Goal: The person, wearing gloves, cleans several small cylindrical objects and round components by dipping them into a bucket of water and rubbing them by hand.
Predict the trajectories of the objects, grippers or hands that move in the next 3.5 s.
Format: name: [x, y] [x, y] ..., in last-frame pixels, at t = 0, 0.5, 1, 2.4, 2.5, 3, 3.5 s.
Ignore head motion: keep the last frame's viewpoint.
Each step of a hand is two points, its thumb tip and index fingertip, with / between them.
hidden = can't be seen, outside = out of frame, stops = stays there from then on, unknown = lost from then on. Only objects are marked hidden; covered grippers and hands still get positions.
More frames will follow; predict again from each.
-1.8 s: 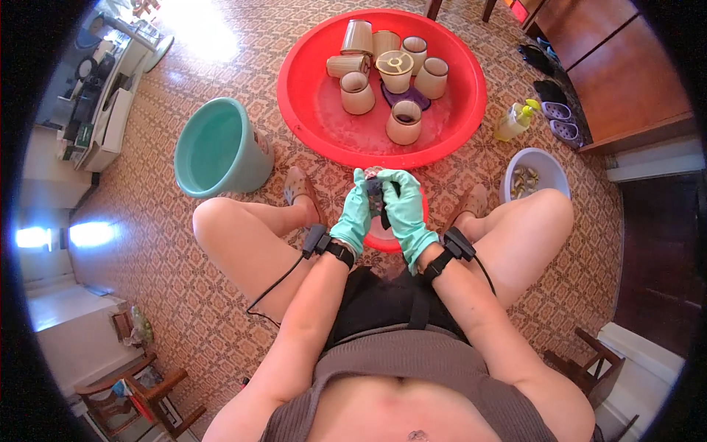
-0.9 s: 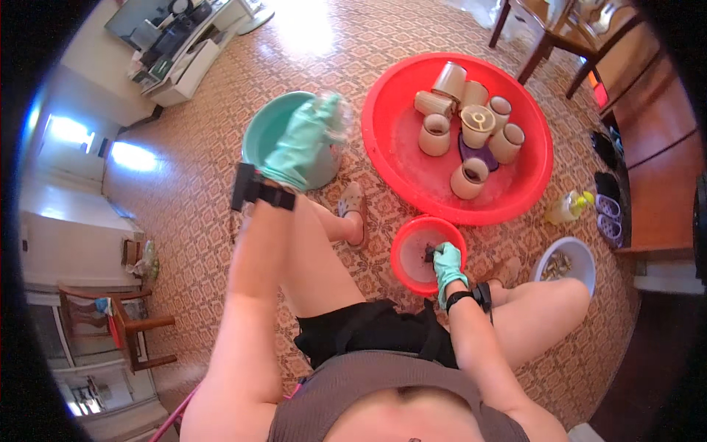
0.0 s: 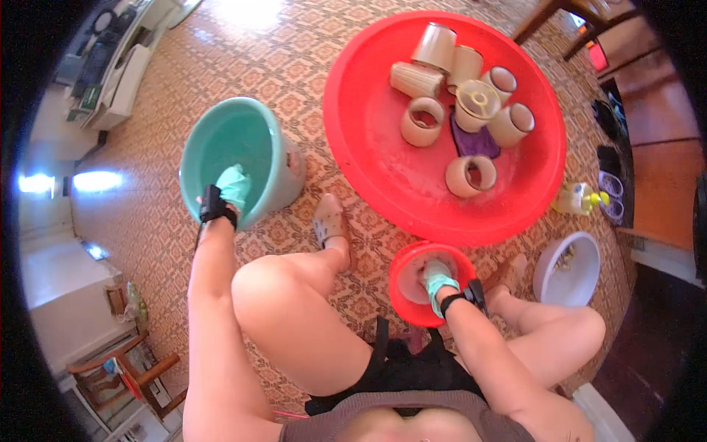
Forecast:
dark cleaning cloth: [418, 268] [404, 274] [433, 282] hidden hidden hidden [427, 273]
left hand: [244, 168]/[240, 168] [256, 106]/[253, 103] [435, 262]/[429, 252] [408, 246]/[406, 249] [421, 260]/[415, 263] [440, 249]/[445, 253] [429, 250]/[434, 253]
right hand: [420, 273]/[425, 265] [412, 286]/[409, 278] [432, 268]/[425, 260] [412, 251]/[413, 250] [418, 257]/[419, 255] [427, 266]/[430, 255] [421, 271]/[424, 262]

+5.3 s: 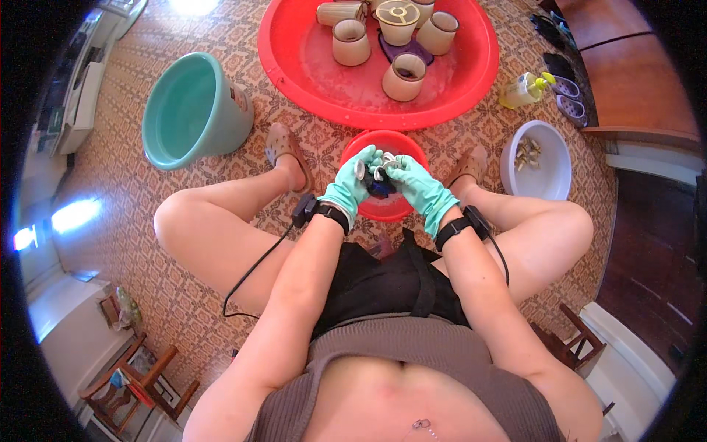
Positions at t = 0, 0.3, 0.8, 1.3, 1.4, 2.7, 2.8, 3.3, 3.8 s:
bunch of white rings: [380, 167] [380, 167] [381, 165] [381, 163] [383, 163] [393, 148] [391, 147] [383, 148] [372, 143]
left hand: [364, 146]/[371, 149] [357, 146]/[369, 143] [371, 148]/[383, 144] [371, 143]/[386, 147] [370, 143]/[385, 150] [375, 142]/[386, 135] [370, 137]/[382, 135] [378, 133]/[392, 140] [362, 130]/[378, 134]
right hand: [384, 166]/[379, 159] [376, 172]/[374, 162] [377, 169]/[378, 160] [379, 165]/[384, 151] [376, 168]/[380, 154] [399, 146]/[394, 140] [400, 145]/[393, 143] [384, 151]/[388, 149] [375, 158]/[376, 153]

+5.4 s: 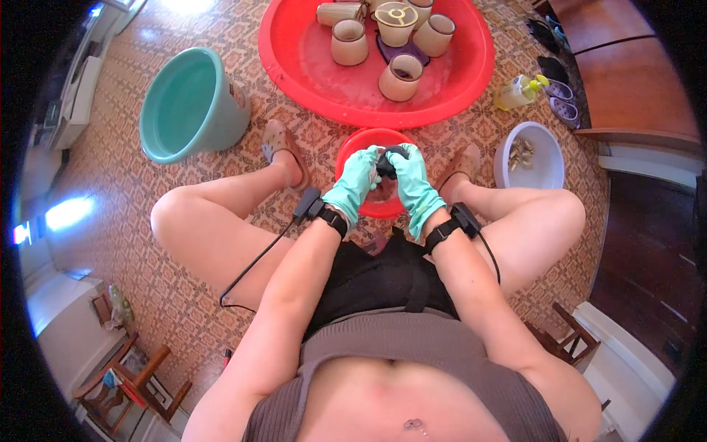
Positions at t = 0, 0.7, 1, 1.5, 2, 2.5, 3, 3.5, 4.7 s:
bunch of white rings: hidden [369, 165] [376, 161] [370, 157] [375, 153] [374, 153] [370, 156] [376, 142] [374, 147]
right hand: [388, 151]/[390, 146] [383, 156]/[385, 149] [397, 144]/[393, 144] [385, 147]/[385, 147] [386, 150]/[389, 150] [380, 158]/[389, 159] [377, 159]/[378, 157] [381, 148]/[382, 145] [374, 151]/[376, 151]

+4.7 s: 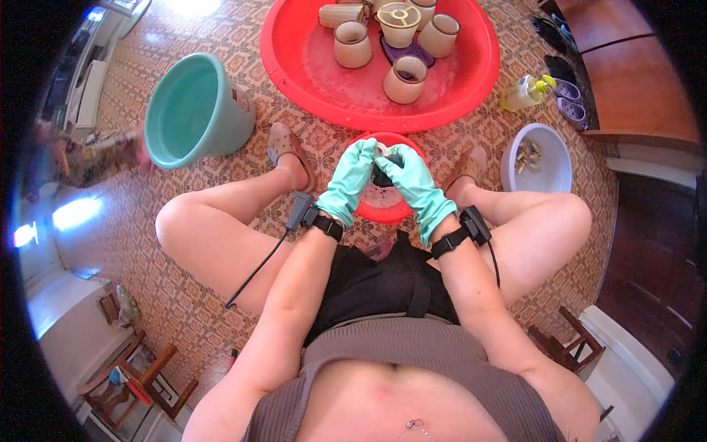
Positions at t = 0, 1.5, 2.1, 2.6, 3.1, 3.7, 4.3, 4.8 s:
dark cleaning cloth: [386, 171] [399, 182] [396, 171] [394, 173] [394, 178] [398, 176] [393, 179] [386, 181]
bunch of white rings: [378, 152] [382, 178] [375, 158] [377, 161] [381, 158] [387, 155] [377, 166] [381, 153]
left hand: [373, 138]/[383, 149] [383, 166]/[390, 173] [370, 140]/[379, 153] [375, 142]/[382, 154] [384, 155]/[387, 157] [381, 137]/[388, 143] [375, 142]/[382, 147] [369, 140]/[381, 148]
right hand: [378, 156]/[380, 156] [388, 161]/[389, 162] [407, 146]/[403, 146] [387, 161]/[388, 159] [387, 162]/[386, 160] [394, 155]/[391, 152] [395, 151]/[388, 149] [378, 160]/[378, 156]

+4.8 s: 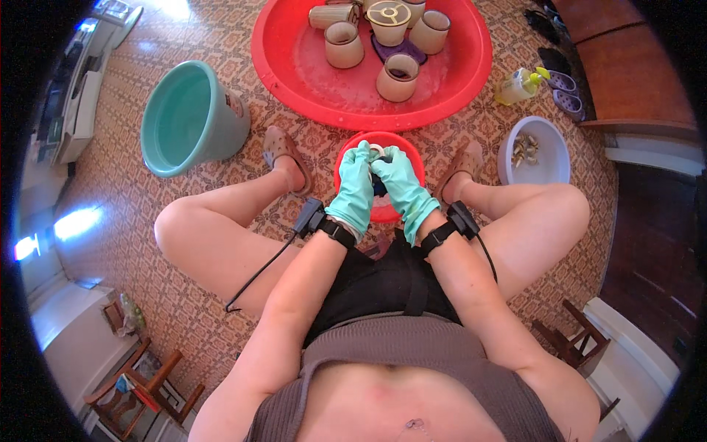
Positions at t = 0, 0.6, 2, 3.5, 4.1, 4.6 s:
dark cleaning cloth: [380, 180] [389, 182] [378, 179] [393, 180] [385, 172] [391, 170]
bunch of white rings: [374, 152] [370, 166] [370, 159] [375, 165] [366, 162] [358, 169]
left hand: [362, 140]/[373, 148] [372, 148]/[376, 155] [361, 136]/[371, 142] [376, 148]/[381, 155] [364, 145]/[374, 152] [363, 154]/[369, 157]
right hand: [371, 159]/[371, 155] [381, 167]/[380, 168] [368, 160]/[371, 152] [383, 153]/[384, 163] [385, 149]/[383, 149] [391, 148]/[390, 146]

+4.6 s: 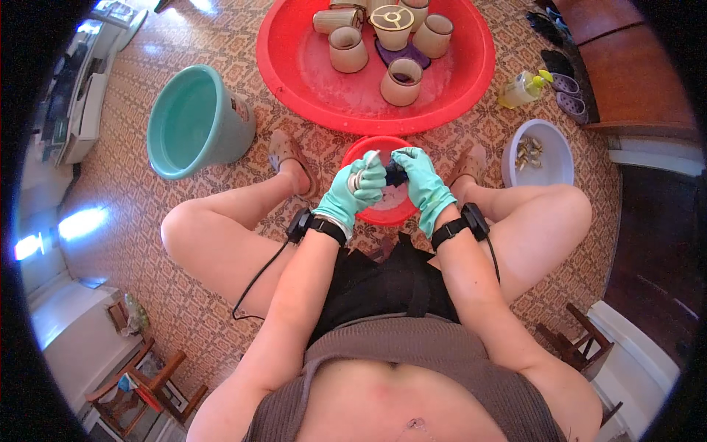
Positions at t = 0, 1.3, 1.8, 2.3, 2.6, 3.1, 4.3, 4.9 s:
dark cleaning cloth: [395, 173] [390, 170] [399, 165] [387, 155] [380, 162] [389, 162] [387, 177] [380, 161]
bunch of white rings: [362, 172] [365, 169] [377, 161] hidden hidden hidden [372, 155] [358, 162]
left hand: [367, 158]/[373, 160] [365, 150]/[378, 152] [369, 140]/[384, 153] [371, 147]/[374, 156] [362, 144]/[373, 150] [374, 148]/[384, 154] [374, 148]/[381, 150] [360, 157]/[363, 166]
right hand: [395, 151]/[394, 150] [375, 154]/[374, 145] [402, 135]/[401, 135] [380, 153]/[384, 152] [372, 160]/[374, 159] [381, 148]/[380, 148] [389, 156]/[386, 157] [371, 155]/[371, 148]

